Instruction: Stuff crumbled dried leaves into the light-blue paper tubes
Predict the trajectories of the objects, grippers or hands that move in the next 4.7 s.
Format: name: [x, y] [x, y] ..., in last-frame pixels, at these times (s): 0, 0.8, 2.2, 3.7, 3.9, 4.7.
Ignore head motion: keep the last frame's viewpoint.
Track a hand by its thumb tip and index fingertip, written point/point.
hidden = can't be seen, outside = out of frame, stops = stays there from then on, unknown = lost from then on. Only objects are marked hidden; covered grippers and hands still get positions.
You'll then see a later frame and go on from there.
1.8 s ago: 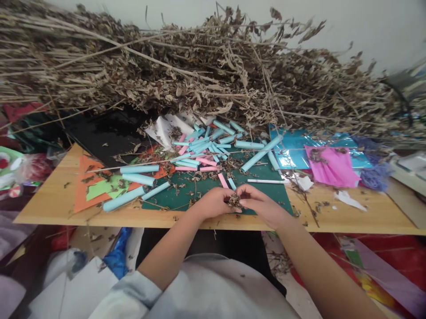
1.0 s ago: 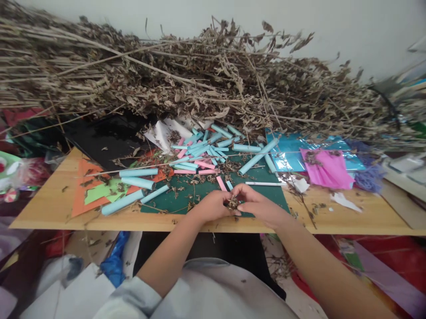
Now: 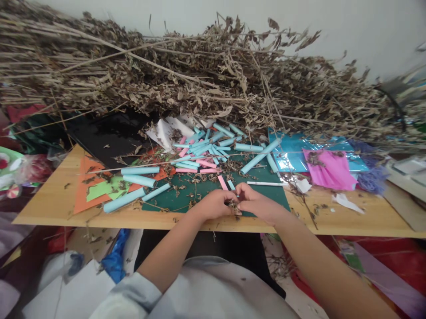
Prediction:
right hand: [239, 207]/[239, 197] [239, 204]/[241, 197] [238, 207]/[230, 208] [241, 214]/[233, 209] [243, 212]/[234, 212] [239, 179]/[230, 177]

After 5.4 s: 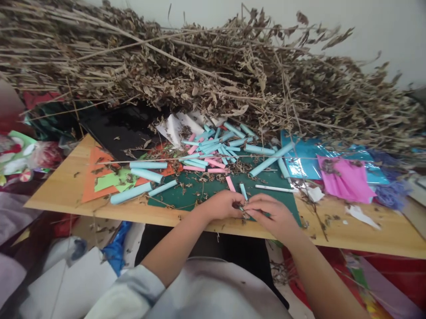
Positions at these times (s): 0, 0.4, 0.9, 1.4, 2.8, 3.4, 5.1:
thin white stick: [274, 188] [274, 188] [274, 188] [274, 188] [296, 212] hidden hidden
right hand: [251, 209]/[245, 210] [247, 208]/[249, 207] [248, 209]/[246, 209] [249, 207]/[249, 207] [370, 209]/[307, 216] [267, 196]/[262, 214] unknown

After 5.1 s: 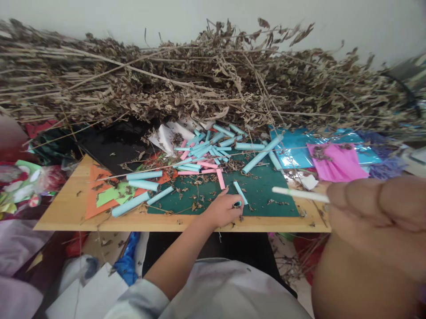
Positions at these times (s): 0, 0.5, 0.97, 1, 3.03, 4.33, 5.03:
light-blue paper tube: [238, 204] [212, 185] [219, 191] [219, 193] [245, 271] [215, 252] [184, 205]
left hand: [239, 208]/[242, 214] [208, 175]/[208, 176] [214, 180]/[217, 181] [216, 181]/[218, 182] [253, 298]/[275, 280] [205, 251]/[217, 250] [168, 196]/[189, 205]

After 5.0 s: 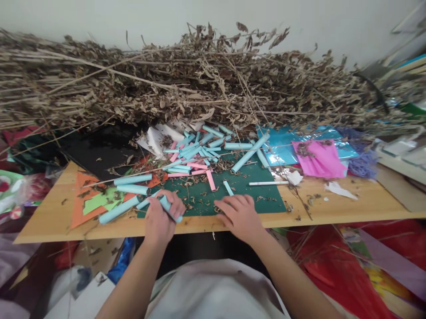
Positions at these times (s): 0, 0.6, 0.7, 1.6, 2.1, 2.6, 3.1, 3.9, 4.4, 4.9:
light-blue paper tube: [170, 208] [207, 198] [218, 200] [222, 204] [221, 205] [208, 184] [213, 220] [219, 217] [210, 216] [209, 217]
left hand: [152, 201]/[175, 208] [214, 206]/[217, 197] [227, 208]/[229, 198] [230, 212]/[227, 208] [230, 218]/[226, 210] [205, 177]/[207, 177] [212, 206]/[216, 208] [219, 209]/[221, 207] [207, 213]/[213, 199] [212, 213]/[211, 200]
right hand: [219, 218]/[214, 210] [227, 201]/[225, 204] [246, 191]/[240, 191] [227, 208]/[224, 204] [227, 205]/[220, 191] [227, 216]/[222, 196] [216, 248]/[205, 232] [219, 243]/[210, 238] [213, 241]/[203, 235] [214, 239]/[200, 232]

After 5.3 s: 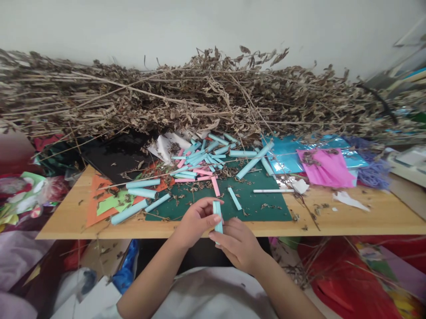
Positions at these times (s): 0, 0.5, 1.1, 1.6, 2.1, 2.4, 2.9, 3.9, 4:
light-blue paper tube: [218, 219] [219, 216] [222, 215] [228, 209] [223, 206] [223, 204] [219, 208] hidden hidden
clump of crumbled dried leaves: hidden [230, 172] [230, 172] [230, 172] [224, 168] [224, 173] [212, 198] [216, 202] [216, 202]
left hand: [221, 217]/[221, 204] [222, 212]/[222, 201] [224, 208]/[223, 198] [226, 213]/[235, 209] [224, 212]/[225, 207] [225, 211]/[224, 207] [222, 210]/[225, 208] [217, 208]/[221, 210] [216, 207]/[219, 208]
right hand: [220, 242]/[210, 238] [225, 238]/[213, 233] [232, 236]/[230, 216] [231, 176]/[230, 169] [227, 170]/[225, 169] [228, 179]/[228, 170] [224, 200]/[222, 199] [223, 206]/[222, 208] [224, 206]/[223, 207]

